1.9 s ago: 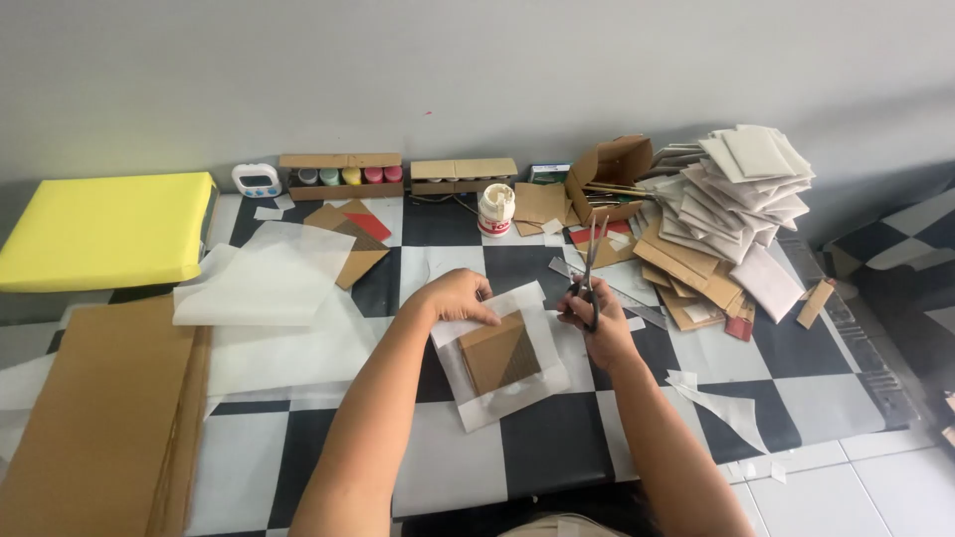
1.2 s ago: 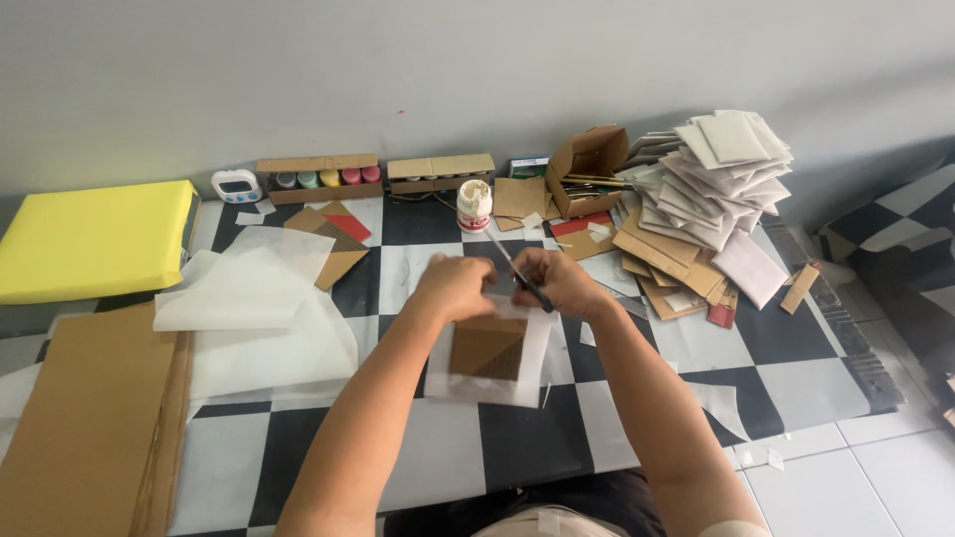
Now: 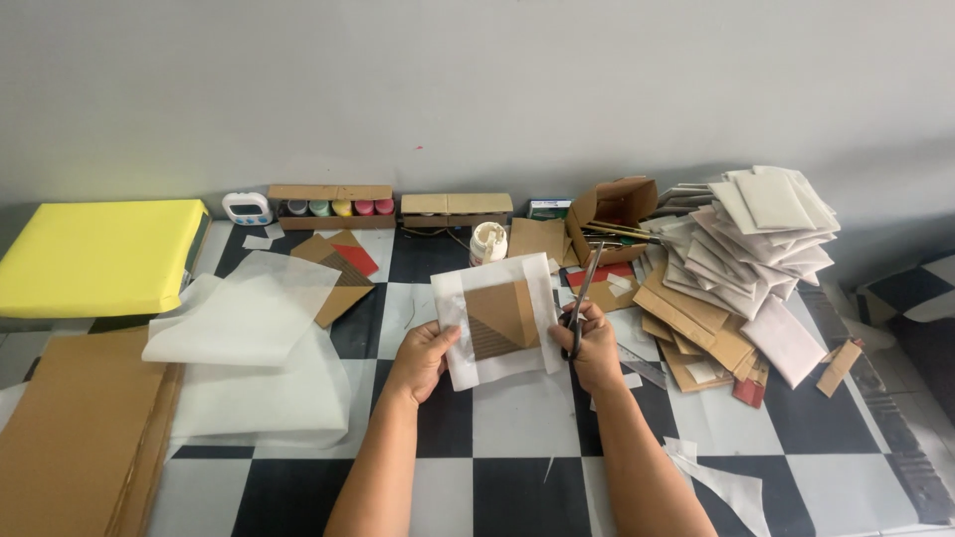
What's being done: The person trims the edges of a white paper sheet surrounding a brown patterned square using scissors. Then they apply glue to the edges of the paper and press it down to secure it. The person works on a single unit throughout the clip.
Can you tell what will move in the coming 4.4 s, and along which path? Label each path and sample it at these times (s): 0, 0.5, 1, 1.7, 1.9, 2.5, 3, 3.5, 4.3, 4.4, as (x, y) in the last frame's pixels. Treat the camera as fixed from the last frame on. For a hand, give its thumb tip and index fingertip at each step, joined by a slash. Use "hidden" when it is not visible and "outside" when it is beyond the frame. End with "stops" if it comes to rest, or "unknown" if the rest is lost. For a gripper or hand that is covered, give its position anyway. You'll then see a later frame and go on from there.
brown cardboard square on white paper: (501, 319) (491, 326) (481, 304) (409, 267) (412, 267) (421, 268) stops
black-handled scissors: (579, 304) (564, 309) (583, 300) (510, 343) (508, 345) (500, 352) (499, 352) (502, 348) (496, 357) (498, 356)
left hand: (466, 324)/(469, 329) (475, 327)/(471, 332) (454, 320)/(460, 314) (382, 297)/(393, 274) (384, 298)/(397, 276) (395, 296)/(407, 276) stops
right hand: (546, 331)/(565, 311) (535, 337)/(552, 314) (549, 325)/(570, 306) (514, 366)/(514, 330) (513, 369)/(511, 333) (507, 368)/(501, 339) (508, 366)/(500, 340) (514, 361)/(506, 336) (507, 368)/(502, 345) (508, 367)/(504, 344)

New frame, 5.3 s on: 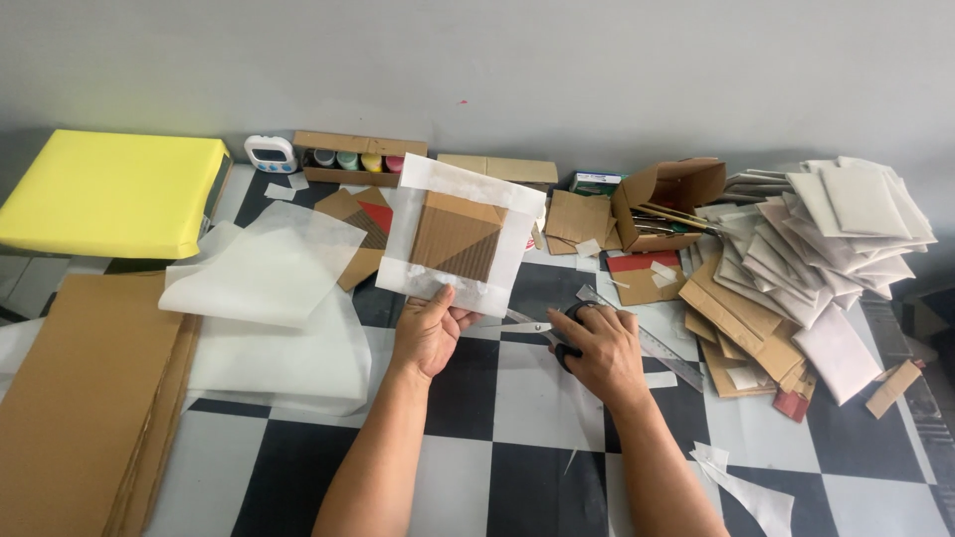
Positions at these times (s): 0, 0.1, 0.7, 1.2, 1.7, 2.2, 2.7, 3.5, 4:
brown cardboard square on white paper: (457, 237) (459, 236) (464, 239) (462, 237) (464, 242) (503, 257) (513, 264) (512, 265) (422, 231)
black-handled scissors: (545, 327) (546, 326) (538, 335) (538, 334) (589, 302) (614, 289) (618, 290) (613, 298) (582, 304)
left hand: (450, 277)/(456, 268) (450, 276)/(457, 268) (450, 274)/(453, 268) (451, 274)/(450, 269) (450, 277)/(448, 273) (482, 290)/(486, 285) (492, 296)/(497, 297) (489, 298)/(492, 296) (434, 276)/(440, 264)
right hand: (567, 343)/(549, 312) (564, 343)/(549, 310) (550, 351)/(545, 324) (558, 342)/(548, 328) (598, 327)/(602, 294) (604, 316)/(633, 281) (604, 311)/(639, 280) (620, 316)/(625, 295) (568, 335)/(593, 293)

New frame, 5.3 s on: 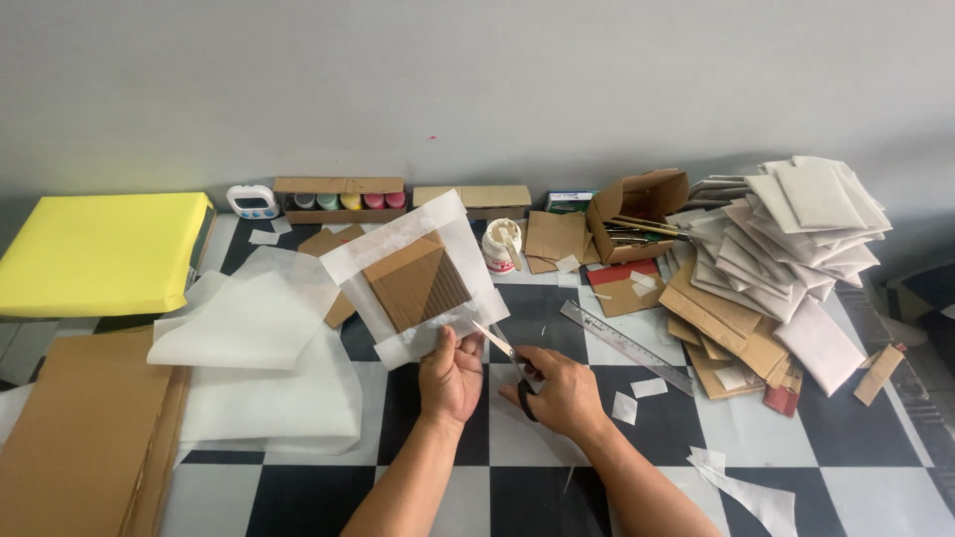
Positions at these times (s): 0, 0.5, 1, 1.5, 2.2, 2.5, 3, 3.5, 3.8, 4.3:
brown cardboard square on white paper: (416, 280) (417, 283) (418, 281) (415, 281) (448, 282) (465, 288) (475, 298) (524, 352) (528, 308) (411, 283)
black-handled scissors: (513, 357) (508, 361) (509, 361) (507, 362) (556, 326) (574, 328) (603, 318) (604, 318) (616, 317) (547, 350)
left hand: (442, 321)/(448, 302) (445, 326)/(450, 308) (445, 324)/(445, 304) (446, 324)/(450, 305) (457, 329)/(451, 305) (466, 327)/(461, 304) (454, 333)/(446, 307) (480, 347)/(481, 321) (486, 330)/(497, 321) (417, 310)/(404, 295)
right hand: (501, 392)/(516, 354) (494, 394)/(512, 359) (499, 389)/(511, 359) (496, 392)/(511, 366) (527, 366)/(553, 328) (545, 360)/(570, 327) (589, 347)/(578, 315) (571, 348)/(580, 330) (566, 327)/(583, 321) (547, 382)/(554, 343)

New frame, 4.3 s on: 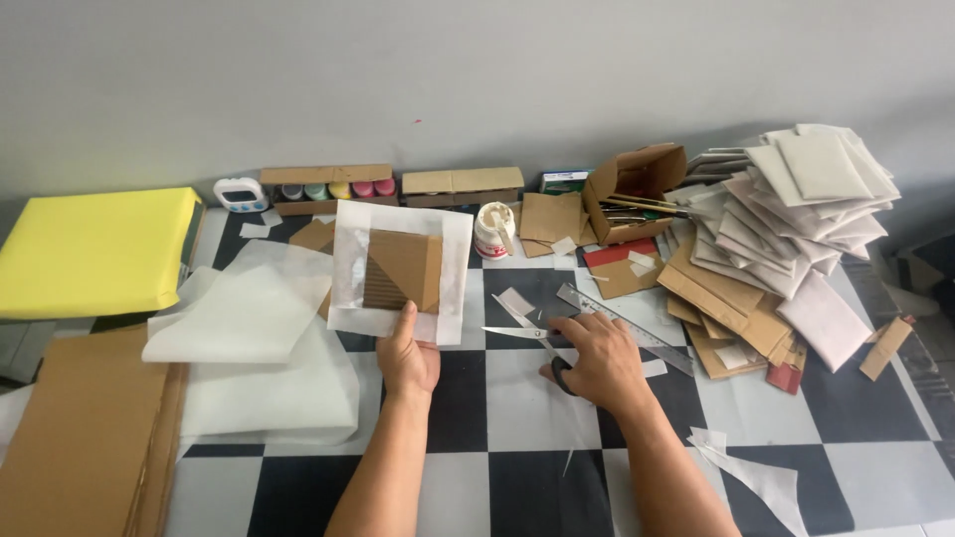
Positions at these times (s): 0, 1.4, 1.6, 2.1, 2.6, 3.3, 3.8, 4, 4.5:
brown cardboard square on white paper: (403, 272) (402, 273) (421, 275) (457, 281) (415, 272) (402, 276) (419, 277) (431, 275) (453, 277)
black-handled scissors: (543, 334) (540, 350) (530, 352) (523, 358) (518, 370) (486, 393) (505, 378) (513, 372) (527, 375)
left hand: (410, 298)/(397, 283) (412, 304)/(410, 295) (419, 297)/(418, 278) (455, 309)/(447, 285) (415, 309)/(417, 282) (412, 305)/(414, 294) (423, 306)/(421, 291) (432, 305)/(420, 289) (450, 309)/(436, 289)
right hand: (544, 366)/(550, 327) (587, 378)/(512, 378) (583, 354)/(507, 382) (565, 358)/(505, 387) (550, 379)/(503, 398) (506, 423)/(476, 426) (529, 403)/(491, 407) (539, 397)/(501, 403) (545, 413)/(523, 400)

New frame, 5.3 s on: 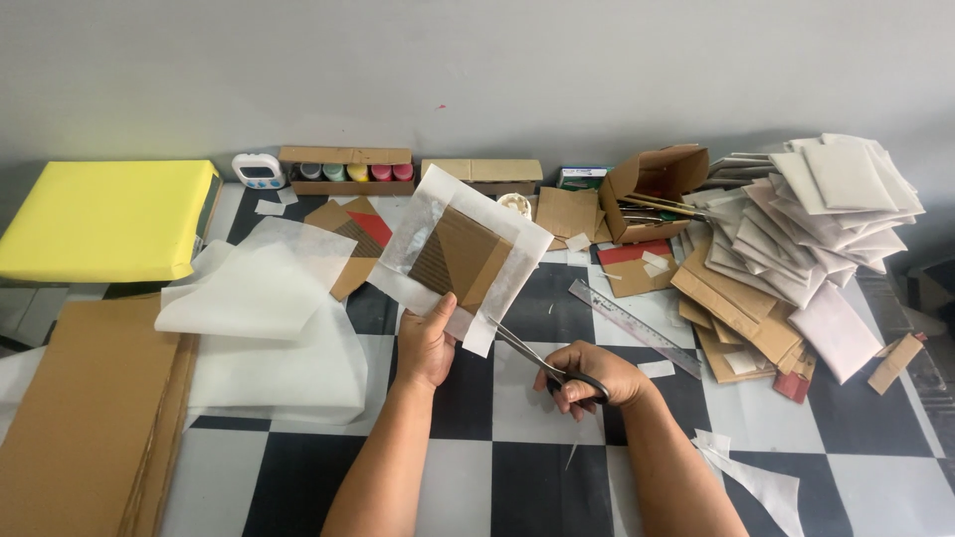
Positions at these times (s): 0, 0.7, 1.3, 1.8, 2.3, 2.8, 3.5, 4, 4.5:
brown cardboard square on white paper: (461, 260) (464, 260) (473, 263) (467, 263) (480, 277) (467, 269) (541, 313) (518, 280) (448, 252)
black-handled scissors: (540, 362) (543, 365) (539, 362) (550, 363) (601, 325) (609, 325) (607, 301) (605, 292) (557, 325)
left hand: (454, 293)/(443, 268) (459, 294)/(449, 270) (464, 299)/(457, 280) (467, 294)/(464, 283) (475, 300)/(470, 282) (462, 294)/(458, 284) (492, 330)/(509, 318) (522, 307)/(524, 329) (446, 291)/(455, 271)
right hand: (561, 398)/(540, 392) (553, 404)/(544, 388) (548, 406)/(541, 387) (562, 406)/(544, 385) (573, 334)/(588, 302) (619, 371)/(585, 348) (565, 332)/(583, 297) (572, 322)/(578, 294) (547, 363)/(556, 315)

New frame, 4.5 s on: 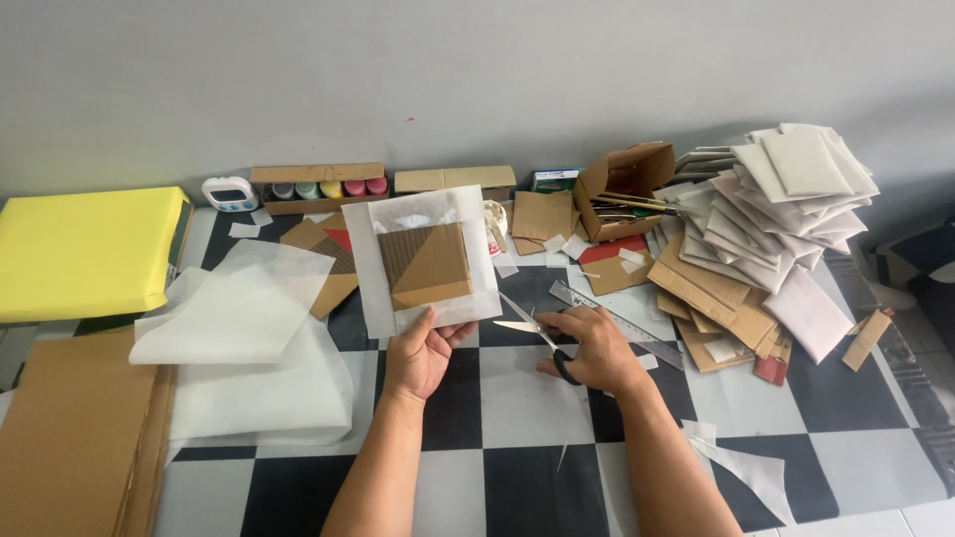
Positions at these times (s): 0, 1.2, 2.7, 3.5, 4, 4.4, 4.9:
brown cardboard square on white paper: (425, 264) (432, 271) (430, 260) (398, 259) (401, 269) (407, 271) (415, 268)
black-handled scissors: (539, 328) (534, 346) (519, 340) (510, 341) (504, 338) (502, 342) (533, 334)
left hand: (426, 303)/(433, 282) (431, 302)/(426, 292) (417, 293)/(417, 277) (408, 297)/(407, 279) (433, 309)/(432, 287) (441, 312)/(434, 284) (434, 308)/(422, 278)
right hand: (531, 366)/(537, 319) (543, 375)/(536, 334) (538, 343)/(521, 330) (508, 369)/(514, 336) (493, 373)/(508, 338) (487, 373)/(502, 342) (503, 366)/(512, 336)

